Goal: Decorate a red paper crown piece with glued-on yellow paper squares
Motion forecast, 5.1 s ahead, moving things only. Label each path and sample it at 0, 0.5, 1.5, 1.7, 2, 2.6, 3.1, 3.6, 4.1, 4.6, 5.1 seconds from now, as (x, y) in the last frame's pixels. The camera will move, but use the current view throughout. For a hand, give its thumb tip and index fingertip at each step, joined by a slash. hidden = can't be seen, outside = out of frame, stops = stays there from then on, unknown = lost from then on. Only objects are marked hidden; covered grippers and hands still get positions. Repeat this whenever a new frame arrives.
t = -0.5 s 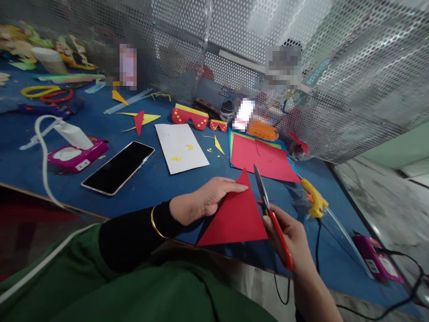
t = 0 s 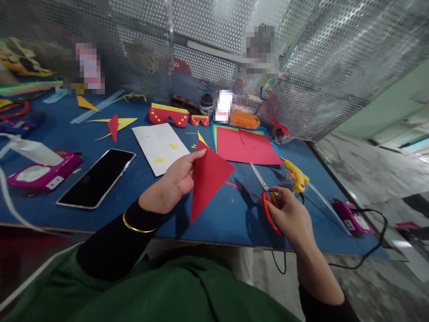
red paper triangle: (209, 179) (188, 169) (192, 185) (191, 184) (191, 181) (191, 183) (192, 184) (193, 185) (194, 185) (193, 183) (201, 170)
red-handled scissors: (267, 197) (263, 195) (258, 206) stops
thin red paper strip: (240, 188) (240, 188) (223, 169) (217, 143) (196, 135) stops
left hand: (207, 153)/(208, 152) (184, 147)/(185, 144) (191, 156)/(192, 155) (189, 156)/(190, 155) (187, 154)/(188, 153) (188, 156)/(189, 154) (190, 158)/(191, 157) (190, 157)/(190, 156) (191, 157)/(192, 158) (190, 156)/(189, 158) (195, 141)/(196, 148)
right hand: (263, 196)/(270, 189) (266, 197)/(270, 198) (236, 178)/(241, 185) (219, 150)/(223, 153) (201, 139)/(204, 137) (193, 147)/(193, 144) (203, 148)/(203, 146) (199, 146)/(200, 143) (203, 149)/(204, 147) (207, 140)/(208, 140) (210, 163)/(214, 168)

